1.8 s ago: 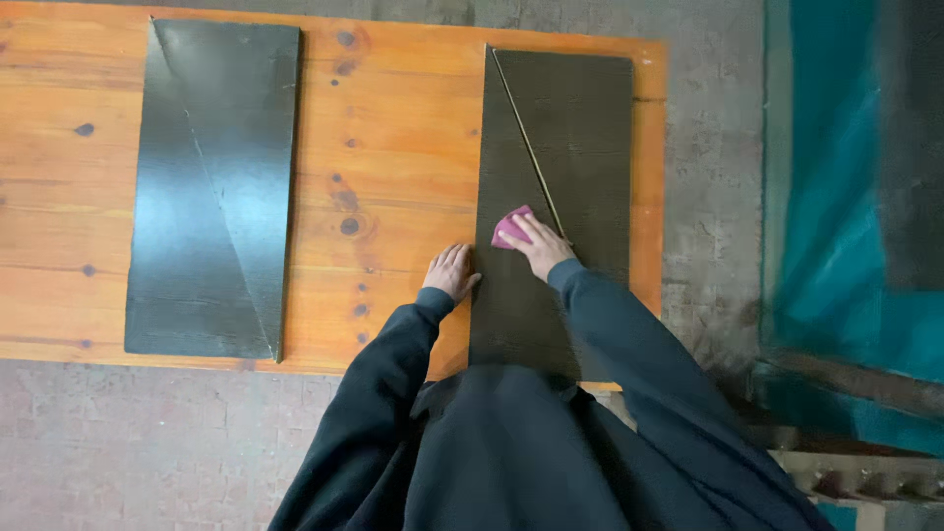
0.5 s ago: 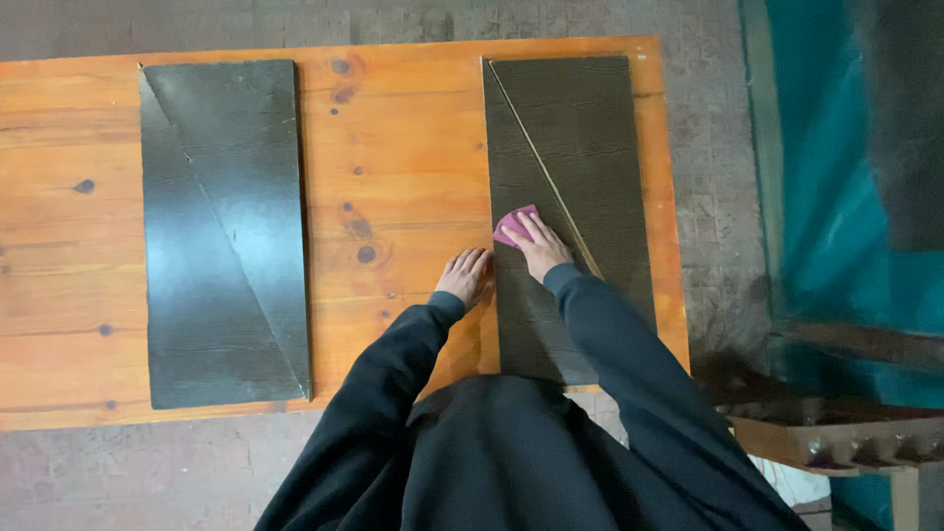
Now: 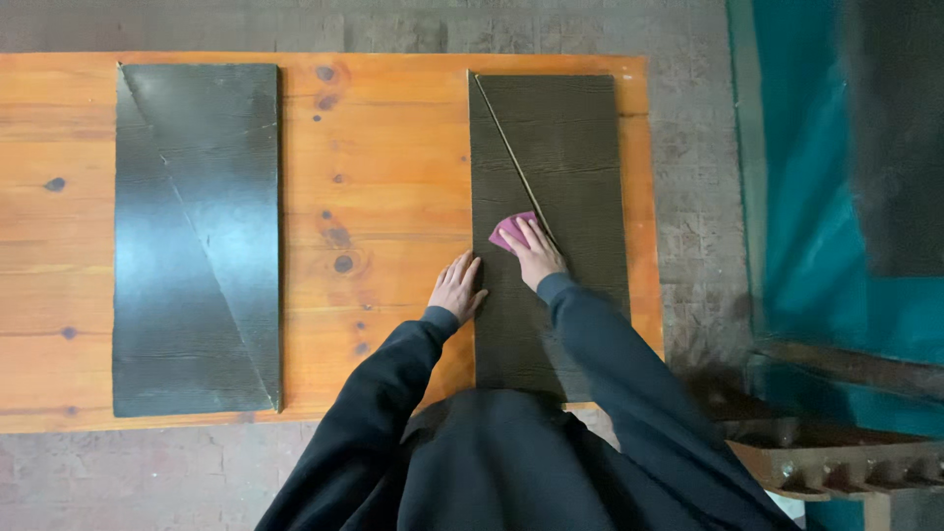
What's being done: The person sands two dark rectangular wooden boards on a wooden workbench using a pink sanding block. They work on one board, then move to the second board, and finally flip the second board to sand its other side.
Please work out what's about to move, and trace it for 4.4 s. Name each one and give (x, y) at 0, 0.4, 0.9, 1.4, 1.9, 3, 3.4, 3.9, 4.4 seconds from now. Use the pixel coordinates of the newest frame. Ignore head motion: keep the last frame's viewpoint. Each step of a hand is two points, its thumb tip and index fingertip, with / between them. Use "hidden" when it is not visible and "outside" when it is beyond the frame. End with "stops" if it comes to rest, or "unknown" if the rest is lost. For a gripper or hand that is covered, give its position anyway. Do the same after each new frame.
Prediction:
pink cloth: (513, 232) (517, 225) (509, 221) (486, 224) (498, 231) (493, 213) (494, 212) (502, 205) (492, 194)
left hand: (489, 292)/(479, 255) (491, 286)/(483, 254) (493, 283)/(486, 253) (493, 284)/(486, 255) (492, 286)/(487, 257) (493, 285)/(487, 256) (491, 282)/(486, 251) (488, 268)/(485, 239) (489, 256)/(487, 230)
right hand: (523, 256)/(501, 230) (527, 251)/(503, 223) (513, 243)/(495, 219) (494, 247)/(470, 226) (509, 253)/(485, 233) (502, 232)/(477, 216) (506, 235)/(480, 217) (510, 230)/(490, 201) (494, 218)/(476, 188)

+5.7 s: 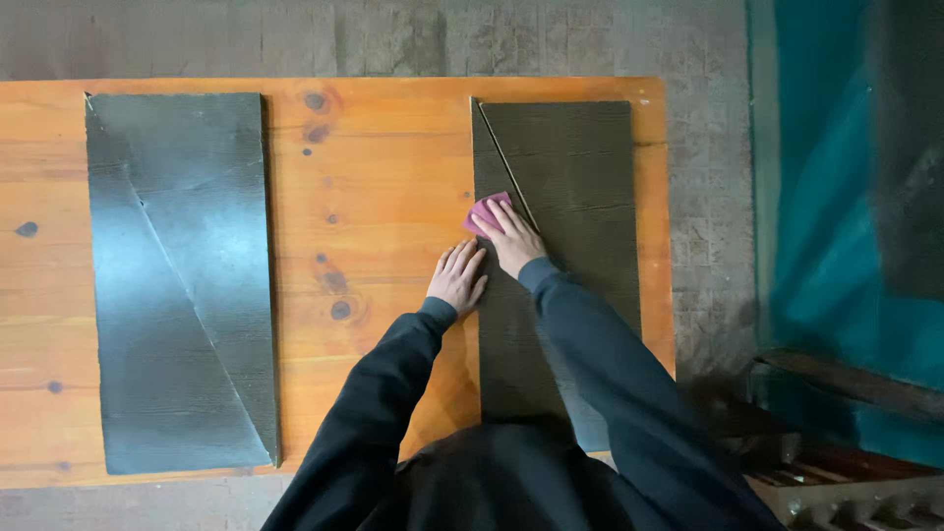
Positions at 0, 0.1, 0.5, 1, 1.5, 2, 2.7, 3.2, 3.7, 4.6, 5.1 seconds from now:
pink cloth: (490, 214) (496, 207) (494, 200) (485, 195) (489, 180) (479, 169) (473, 128) (473, 124) (473, 141) (475, 152) (493, 221)
left hand: (489, 276)/(486, 248) (488, 273)/(486, 246) (485, 264)/(484, 237) (492, 253)/(490, 224) (489, 250)/(488, 222) (490, 242)/(488, 214) (491, 234)/(488, 207) (491, 233)/(489, 208) (491, 234)/(489, 208) (491, 236)/(490, 213) (493, 274)/(493, 248)
right hand: (494, 238)/(471, 214) (498, 230)/(479, 203) (497, 223)/(478, 195) (491, 220)/(469, 191) (496, 207)/(474, 175) (487, 194)/(462, 166) (474, 151)/(457, 117) (481, 151)/(457, 115) (482, 169)/(456, 133) (480, 186)/(462, 144) (504, 249)/(480, 219)

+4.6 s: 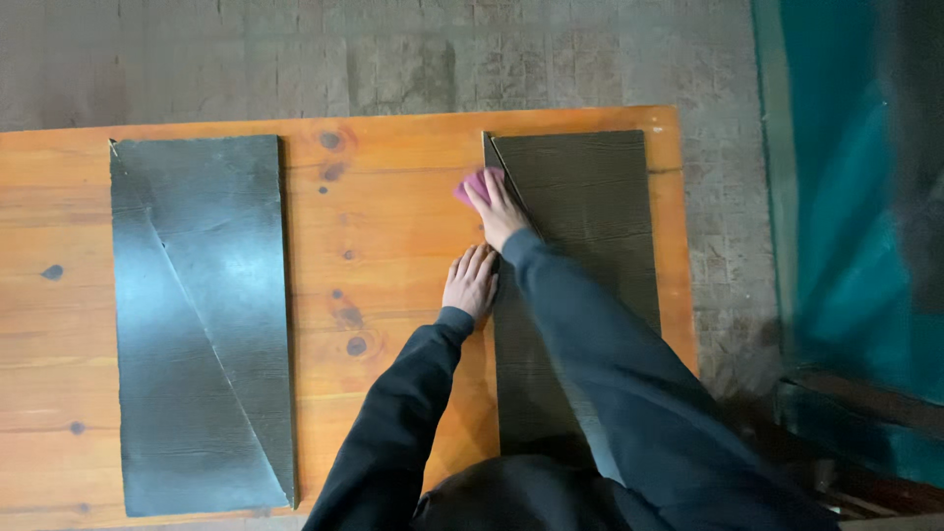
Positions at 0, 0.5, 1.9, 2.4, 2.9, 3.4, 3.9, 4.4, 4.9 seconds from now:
pink cloth: (479, 187) (500, 259) (522, 409) (489, 425) (456, 420) (467, 433) stops
left hand: (497, 274)/(495, 250) (500, 312)/(500, 286) (490, 434)/(488, 406) (473, 443)/(466, 420) (447, 441)/(444, 420) (499, 447)/(499, 424) (533, 486)/(507, 426) (529, 482)/(508, 420) (534, 497)/(514, 429)
right hand: (485, 222)/(465, 183) (511, 285)/(485, 258) (527, 426)/(511, 406) (490, 426)/(481, 401) (447, 426)/(458, 387) (586, 418)/(600, 396) (600, 408)/(616, 385) (604, 388)/(614, 383) (628, 426)/(622, 391)

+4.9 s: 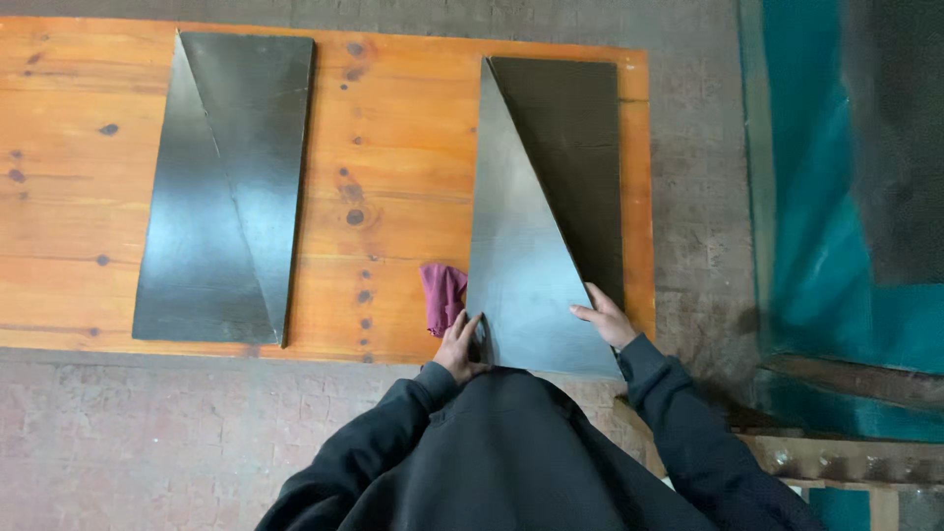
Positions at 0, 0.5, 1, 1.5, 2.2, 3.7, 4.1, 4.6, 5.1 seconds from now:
dark triangular wooden board: (524, 267) (495, 244) (487, 222) (455, 203) (420, 238) (386, 266) (390, 261) (393, 258) (393, 254)
left hand: (492, 372)/(480, 311) (508, 274)/(495, 261) (476, 247)/(479, 238) (425, 234)/(434, 211) (389, 252)/(398, 242) (315, 370)/(316, 313) (319, 363)/(316, 314) (320, 360)/(312, 312) (325, 355)/(310, 311)
right hand: (580, 311)/(579, 284) (516, 312)/(541, 278) (447, 313)/(460, 278) (532, 255)/(567, 255) (484, 274)/(489, 295) (431, 306)/(445, 316) (431, 307)/(447, 299) (425, 307)/(447, 283) (427, 300)/(457, 285)

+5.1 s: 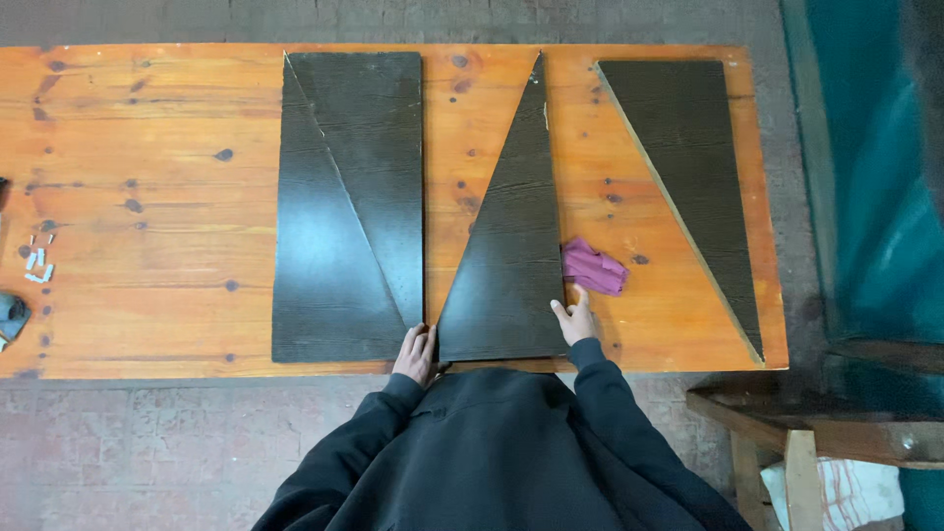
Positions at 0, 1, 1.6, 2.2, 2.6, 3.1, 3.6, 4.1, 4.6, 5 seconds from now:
pink cloth: (593, 267) (600, 261) (640, 266) (613, 320) (603, 328) (581, 335) (575, 338) (533, 336) (479, 341) (452, 348)
left hand: (453, 361)/(438, 318) (480, 364)/(477, 302) (566, 349)/(573, 330) (533, 355)/(524, 309) (533, 356)/(524, 309) (527, 359)/(523, 312) (519, 358)/(517, 315) (498, 360)/(497, 316) (469, 363)/(451, 302) (462, 362)/(451, 300)
right hand: (551, 300)/(575, 284) (570, 284)/(561, 257) (581, 290)/(573, 266) (556, 339)/(535, 333) (564, 343)/(542, 336) (551, 349)/(529, 342) (556, 346)/(532, 339) (530, 339)/(508, 331) (503, 344)/(481, 336) (485, 349)/(463, 343)

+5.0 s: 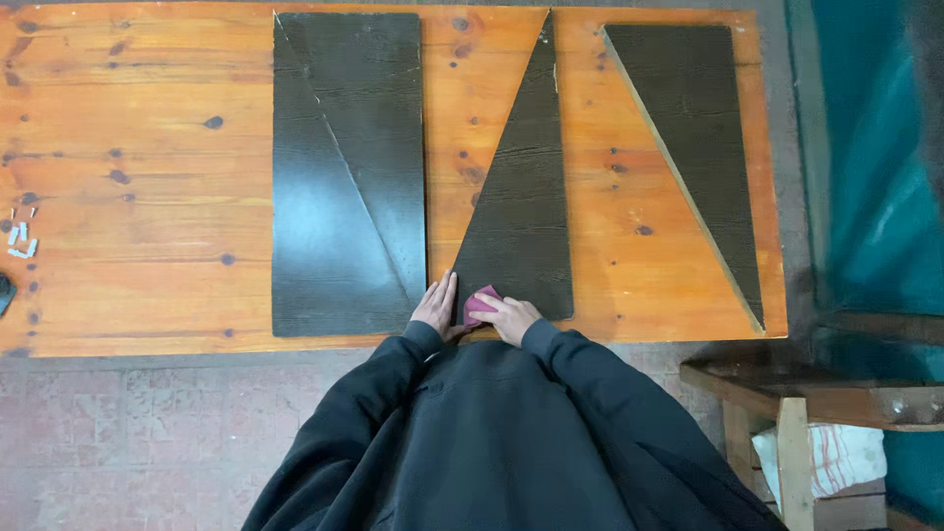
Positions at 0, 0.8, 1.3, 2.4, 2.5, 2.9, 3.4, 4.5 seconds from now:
pink cloth: (481, 307) (464, 312) (452, 309) (462, 292) (456, 300) (457, 304) (454, 301) (484, 289)
left hand: (470, 333)/(458, 272) (447, 331)/(446, 281) (448, 330)/(447, 282) (458, 332)/(448, 275) (458, 334)/(448, 275) (462, 334)/(448, 273) (451, 338)/(439, 274) (468, 324)/(452, 270)
right hand: (493, 320)/(471, 314) (477, 323)/(454, 322) (462, 320)/(438, 319) (472, 310)/(448, 299) (465, 320)/(442, 312) (469, 323)/(445, 316) (470, 320)/(445, 312) (498, 304)/(476, 299)

